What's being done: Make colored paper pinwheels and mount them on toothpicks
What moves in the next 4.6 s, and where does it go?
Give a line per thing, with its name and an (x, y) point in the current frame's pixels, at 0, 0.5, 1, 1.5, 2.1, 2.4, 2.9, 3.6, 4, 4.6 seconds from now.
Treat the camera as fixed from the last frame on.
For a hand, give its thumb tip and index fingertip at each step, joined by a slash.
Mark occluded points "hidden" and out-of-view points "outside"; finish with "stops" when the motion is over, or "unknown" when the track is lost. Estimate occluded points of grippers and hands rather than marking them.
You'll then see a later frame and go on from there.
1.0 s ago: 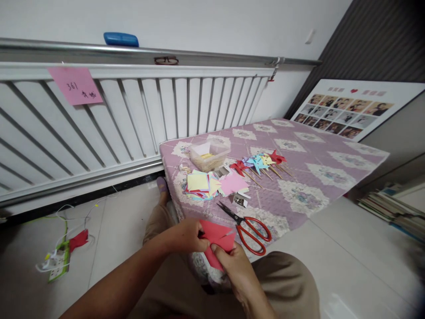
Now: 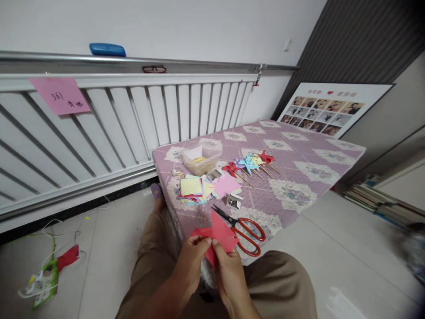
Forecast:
red paper pinwheel sheet: (216, 236) (207, 229) (205, 235) (207, 235) (208, 236) (208, 236) (207, 238) (196, 240) (191, 240) (195, 248)
left hand: (213, 239)/(212, 237) (205, 227)/(204, 225) unknown
right hand: (212, 237)/(210, 237) (221, 243)/(223, 237) (213, 255)/(205, 244) (212, 248)/(210, 254) (211, 244)/(214, 259) (212, 244)/(213, 256) (210, 245)/(213, 259) (222, 255)/(213, 245) (218, 253)/(209, 240) (209, 256)/(205, 257)

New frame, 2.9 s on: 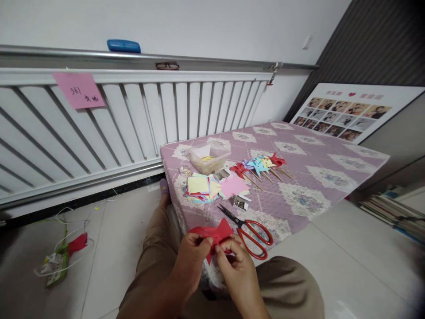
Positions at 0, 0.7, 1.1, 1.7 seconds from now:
red paper pinwheel sheet: (215, 237) (204, 238) (200, 237) (203, 246)
left hand: (212, 238)/(214, 241) (202, 234)/(201, 235) (197, 234)/(198, 235) (196, 243)/(194, 245)
right hand: (218, 244)/(221, 258) (230, 255)/(221, 244) (227, 253)/(218, 239) (218, 254)/(214, 255)

